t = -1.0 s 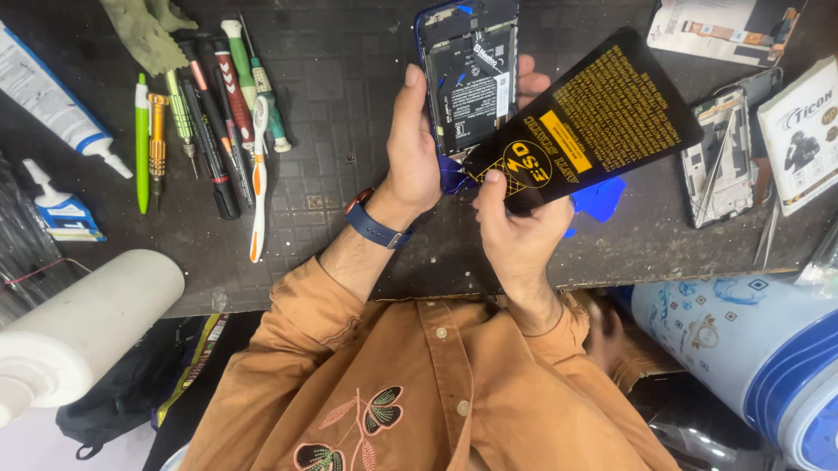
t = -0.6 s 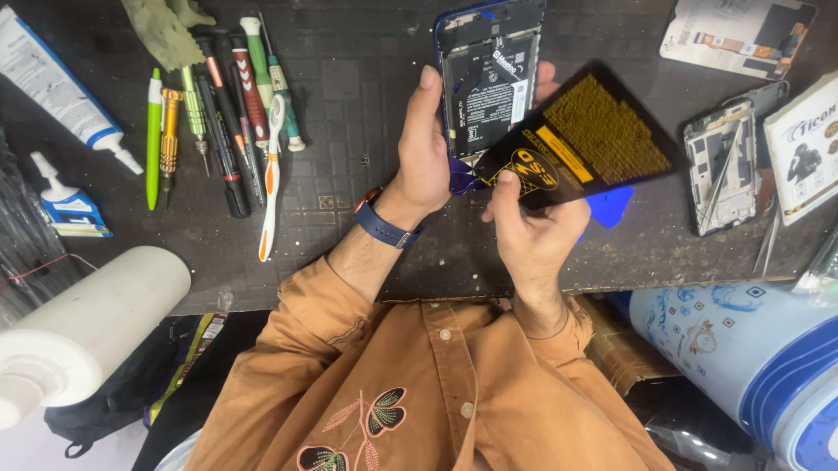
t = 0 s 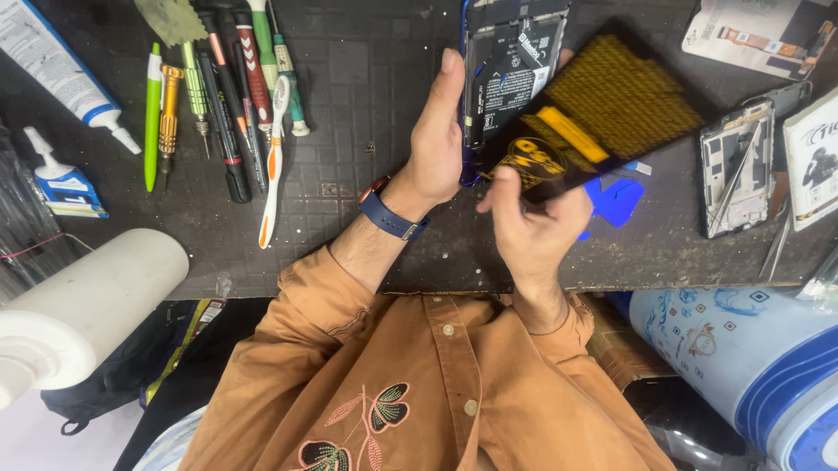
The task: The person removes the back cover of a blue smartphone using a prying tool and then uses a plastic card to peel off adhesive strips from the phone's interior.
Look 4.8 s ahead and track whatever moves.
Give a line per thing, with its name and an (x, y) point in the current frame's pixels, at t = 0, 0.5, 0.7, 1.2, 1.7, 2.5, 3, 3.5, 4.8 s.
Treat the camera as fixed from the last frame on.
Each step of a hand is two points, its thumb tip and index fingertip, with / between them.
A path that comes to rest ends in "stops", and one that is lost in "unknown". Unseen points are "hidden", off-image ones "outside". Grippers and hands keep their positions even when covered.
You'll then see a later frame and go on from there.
opened blue smartphone: (511, 72) (457, 88) (446, 105) (458, 96) (464, 89) (452, 72) (476, 68) (439, 83) (446, 90)
black and yellow ESD plastic card: (596, 120) (623, 136) (599, 158) (541, 172) stops
left hand: (443, 56)/(534, 57) (379, 42)/(501, 41) (363, 59)/(492, 66) (379, 74)/(497, 54) (392, 77)/(499, 61) (377, 81)/(494, 35) (370, 49)/(516, 35) (322, 45)/(482, 37) (337, 72)/(480, 48)
right hand: (502, 167)/(506, 161) (534, 192)/(556, 180) (556, 211)/(568, 191) (464, 218)/(487, 199) (443, 197)/(467, 172) (452, 190)/(467, 182) (461, 195)/(472, 191) (490, 258)/(507, 256) (435, 189)/(465, 180)

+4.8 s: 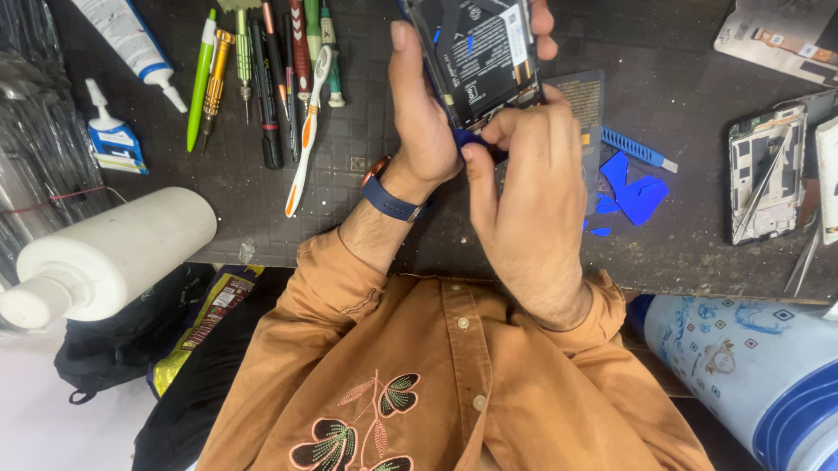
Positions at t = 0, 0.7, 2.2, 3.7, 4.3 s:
opened blue smartphone: (482, 55) (460, 70) (476, 63) (484, 80) (501, 93)
left hand: (386, 31)/(515, 20) (363, 20)/(496, 23) (391, 27)/(515, 17) (405, 35)/(526, 29) (461, 56)/(542, 58)
right hand: (465, 145)/(495, 133) (506, 190)/(525, 191) (505, 123)/(518, 116) (560, 154)/(578, 135) (508, 32)/(523, 15)

